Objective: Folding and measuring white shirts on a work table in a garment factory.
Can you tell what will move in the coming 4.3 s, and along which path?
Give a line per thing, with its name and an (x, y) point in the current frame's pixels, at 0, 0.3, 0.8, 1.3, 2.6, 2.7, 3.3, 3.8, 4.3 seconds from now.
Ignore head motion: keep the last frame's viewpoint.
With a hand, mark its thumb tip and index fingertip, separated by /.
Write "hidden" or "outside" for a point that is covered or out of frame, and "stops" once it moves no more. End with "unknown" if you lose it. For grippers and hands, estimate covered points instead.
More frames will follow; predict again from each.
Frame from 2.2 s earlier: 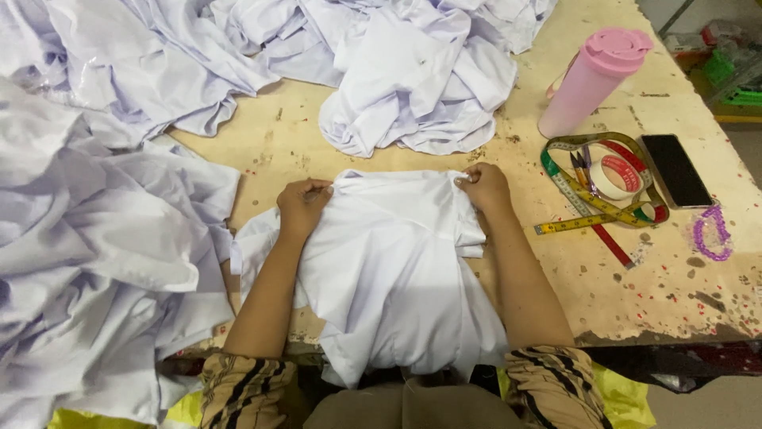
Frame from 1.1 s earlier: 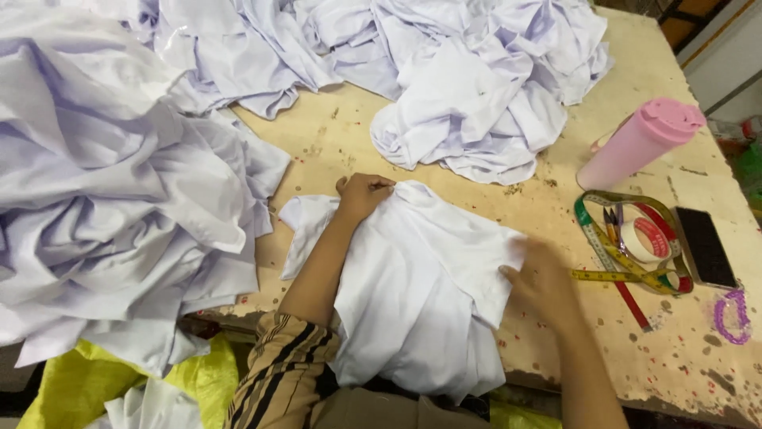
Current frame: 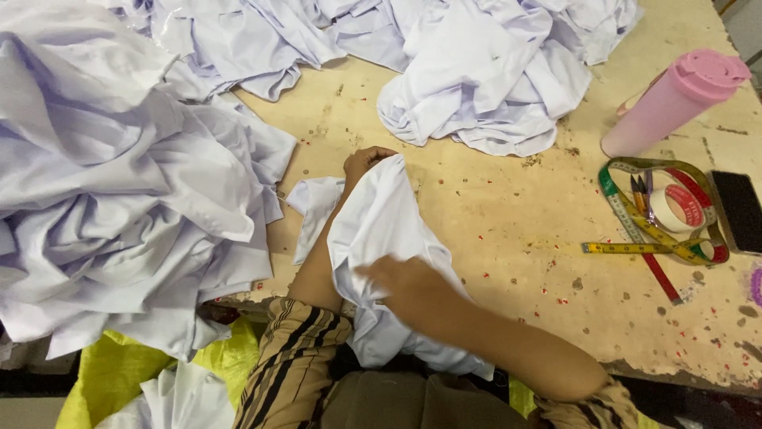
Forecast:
white shirt: (387, 256) (436, 257) (449, 247) (461, 239) (464, 147) (462, 156) (454, 229) (459, 242) (448, 238)
left hand: (391, 163)/(395, 157) (399, 166)/(403, 161) (397, 147)/(400, 131) (377, 215)/(389, 198) (356, 129)/(344, 92) (376, 168)/(376, 128) (341, 192)/(314, 196) (355, 194)/(350, 171) (366, 195)/(352, 163)
right hand: (384, 296)/(369, 268) (559, 205)/(572, 175) (459, 202)/(453, 172) (436, 302)/(423, 273) (579, 138)/(597, 121) (538, 177)/(542, 167) (565, 222)/(575, 250) (512, 219)/(530, 190) (526, 197)/(528, 174)

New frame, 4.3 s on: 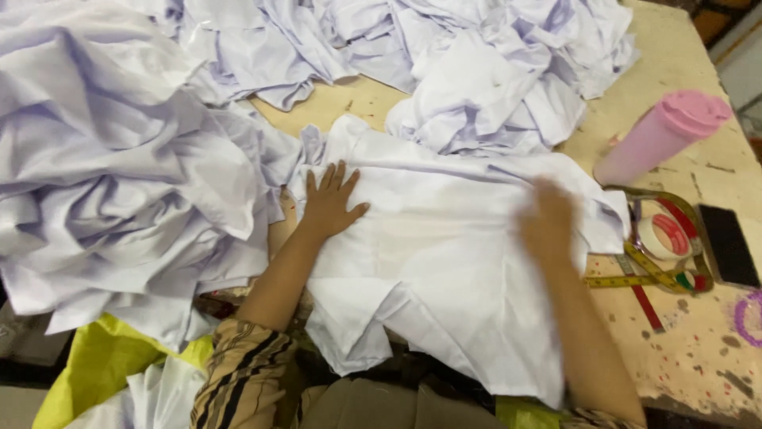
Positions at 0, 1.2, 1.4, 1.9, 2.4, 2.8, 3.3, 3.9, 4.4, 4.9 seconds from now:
multicolored measuring tape: (652, 260) (652, 260) (661, 264) (649, 262) (640, 233) (566, 240) (576, 234) (560, 288) (539, 251) (543, 278)
left hand: (369, 204)/(358, 173) (327, 198)/(329, 177) (358, 259)/(364, 227) (328, 274)/(332, 254) (401, 261)/(402, 228) (403, 221)/(407, 214) (404, 226)/(412, 191) (403, 273)/(415, 239) (437, 262)/(440, 247) (385, 255)/(391, 256)
right hand: (524, 215)/(527, 193) (620, 268)/(616, 258) (632, 306)/(623, 280) (643, 312)/(629, 280) (599, 249)/(602, 227) (511, 251)/(513, 236) (630, 205)/(632, 224) (698, 286)/(643, 294) (537, 273)/(543, 232) (631, 300)/(635, 281)

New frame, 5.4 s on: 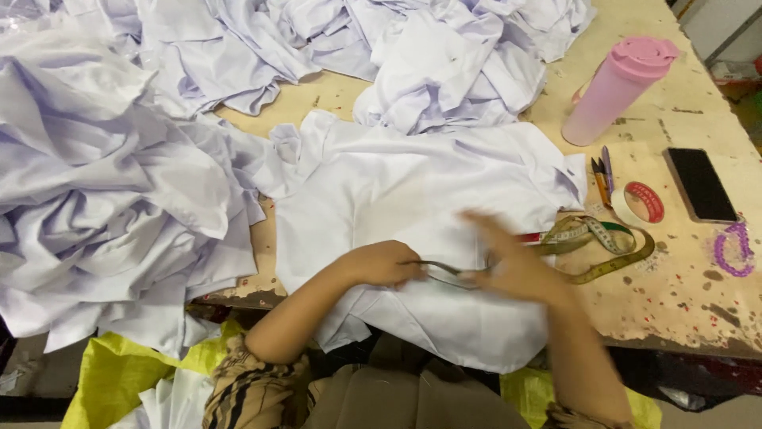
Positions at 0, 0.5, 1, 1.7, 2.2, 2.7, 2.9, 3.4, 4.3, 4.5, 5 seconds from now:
multicolored measuring tape: (554, 244) (565, 242) (583, 236) (629, 248) (623, 230) (642, 241) (636, 241) (633, 239) (488, 255) (517, 260) (522, 215)
left hand: (421, 266)/(414, 277) (417, 256)/(416, 267) (296, 199)/(286, 203) (293, 187)/(275, 189) (305, 181)/(295, 190) (295, 188)/(288, 184) (293, 186)/(288, 183) (285, 190)/(293, 182) (289, 192)/(287, 182) stops
right hand: (471, 277)/(472, 213) (473, 263)/(465, 260) (666, 220)/(665, 199) (578, 217)/(585, 225) (577, 206)/(599, 212) (590, 212)/(612, 213) (545, 224)/(549, 214) (569, 216)/(611, 226) (316, 194)/(320, 186) (343, 193)/(349, 186) (600, 227)/(598, 220)

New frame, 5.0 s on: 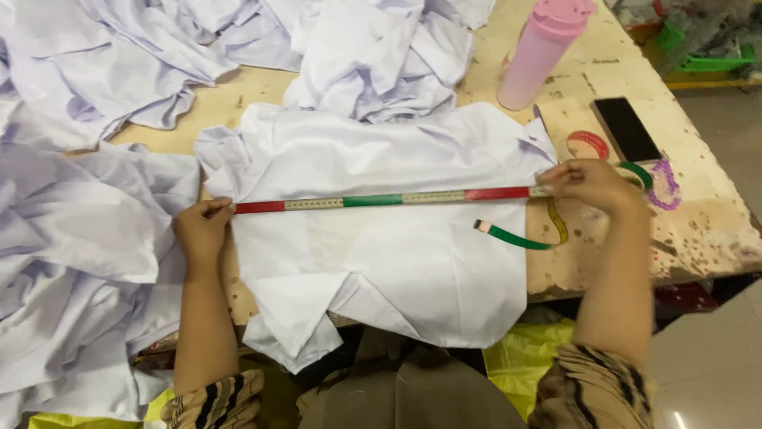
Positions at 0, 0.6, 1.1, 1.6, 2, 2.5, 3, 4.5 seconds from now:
multicolored measuring tape: (476, 197) (491, 191) (491, 195) (550, 204) (597, 209) (578, 220) (578, 220) (458, 217)
left hand: (231, 207)/(228, 201) (228, 208)/(227, 197) (235, 201)/(229, 200) (370, 231)/(370, 224) (257, 204)/(255, 202) (242, 195)/(225, 201) (234, 196)/(217, 204) (231, 199)/(223, 196)
right hand: (549, 190)/(546, 183) (545, 190)/(552, 179) (550, 193)/(550, 186) (415, 236)/(407, 234) (710, 144)/(698, 158) (515, 180)/(534, 179) (556, 175)/(562, 168) (309, 192)/(315, 181)

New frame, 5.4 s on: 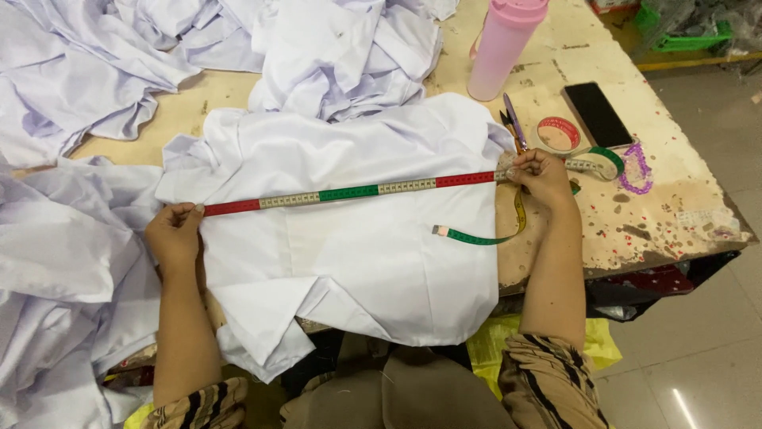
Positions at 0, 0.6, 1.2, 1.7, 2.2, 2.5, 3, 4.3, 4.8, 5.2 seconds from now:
multicolored measuring tape: (446, 184) (451, 191) (450, 191) (450, 191) (445, 197) (448, 186) (449, 188) (432, 202) (496, 202) (496, 202)
left hand: (198, 209)/(193, 207) (192, 206)/(186, 207) (194, 209)/(187, 208) (195, 209)/(187, 209) (195, 208)/(189, 207) (199, 207)/(193, 207) (196, 207)/(192, 206) (351, 283)/(347, 267) (253, 242)/(255, 238) (137, 196)/(163, 172)
right hand: (508, 176)/(514, 163) (488, 172)/(498, 170) (502, 175)/(503, 181) (494, 178)/(506, 173) (507, 208)/(509, 200) (517, 183)/(514, 172) (514, 184)/(513, 173) (366, 278)/(358, 275) (370, 275)/(352, 239) (462, 181)/(439, 159)

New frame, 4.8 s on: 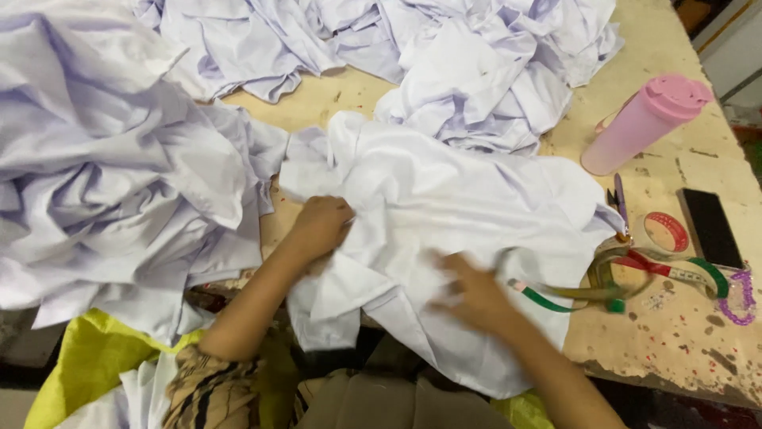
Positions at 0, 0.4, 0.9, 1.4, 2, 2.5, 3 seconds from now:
white shirt: (446, 238) (447, 232) (445, 212) (390, 255) (439, 219) (429, 254) (444, 255)
left hand: (350, 224)/(351, 222) (300, 153)/(330, 141) (371, 163)/(344, 114) (248, 148)/(255, 132) (360, 104)/(328, 52) (338, 232)/(331, 205) (374, 190)/(367, 162)
right hand: (444, 295)/(440, 256) (582, 242)/(565, 214) (528, 207)/(530, 213) (537, 231)/(547, 221) (635, 133)/(702, 92) (552, 276)/(541, 258) (589, 192)/(604, 187)

